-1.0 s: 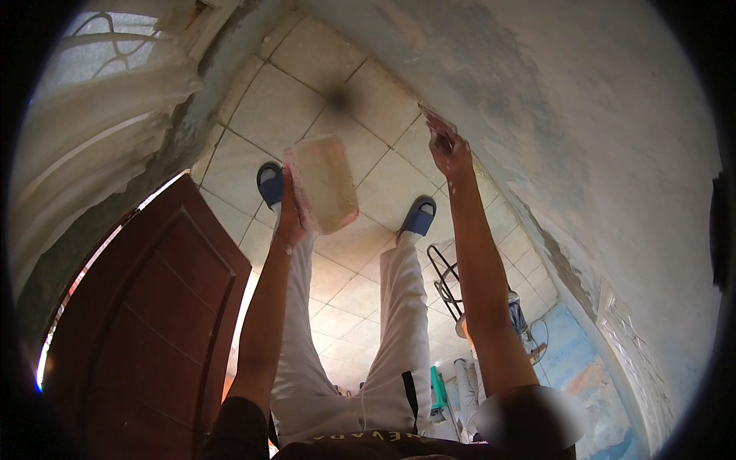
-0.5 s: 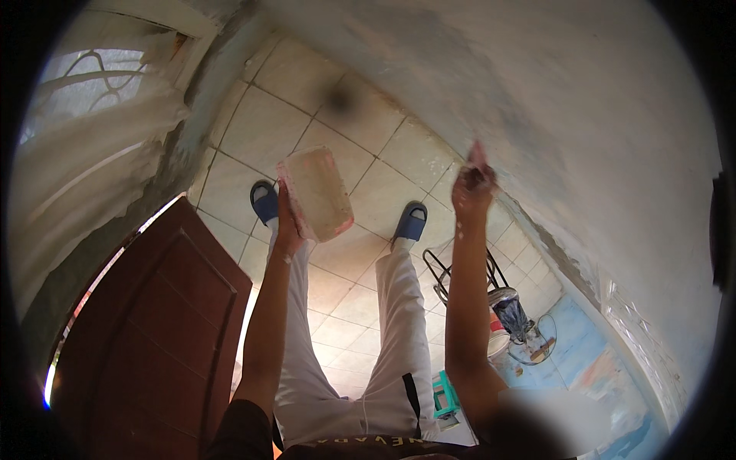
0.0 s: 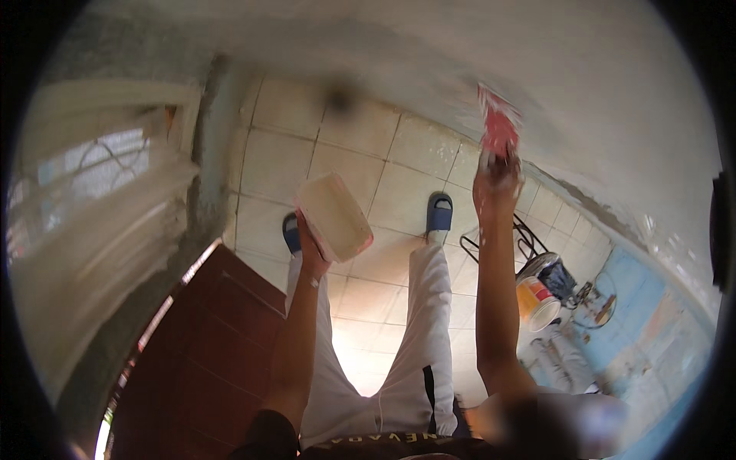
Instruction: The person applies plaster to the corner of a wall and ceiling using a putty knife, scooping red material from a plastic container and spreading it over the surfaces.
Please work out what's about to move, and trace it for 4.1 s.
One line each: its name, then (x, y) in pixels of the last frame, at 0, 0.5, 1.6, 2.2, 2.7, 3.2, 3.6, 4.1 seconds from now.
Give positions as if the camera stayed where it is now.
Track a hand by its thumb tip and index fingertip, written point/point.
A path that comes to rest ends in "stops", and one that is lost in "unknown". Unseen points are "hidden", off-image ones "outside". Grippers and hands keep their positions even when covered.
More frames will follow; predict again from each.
rectangular plastic plaster container: (335, 217) (302, 236) (355, 228) (420, 248) (429, 253) (406, 241) (384, 228) (330, 226)
red putty knife: (499, 121) (481, 70) (462, 219) (446, 242) (457, 263) (460, 266) (464, 183) (482, 114)
left hand: (297, 213)/(317, 198) (269, 230)/(293, 216) (325, 212)/(345, 204) (404, 227)/(425, 224) (415, 229)/(435, 232) (389, 223)/(410, 223) (361, 211)/(387, 210) (308, 211)/(335, 207)
right hand: (487, 144)/(491, 131) (519, 101)/(507, 90) (479, 233)/(472, 226) (449, 253)/(451, 241) (463, 265)/(464, 256) (479, 264)/(464, 256) (467, 194)/(464, 186) (493, 120)/(486, 113)

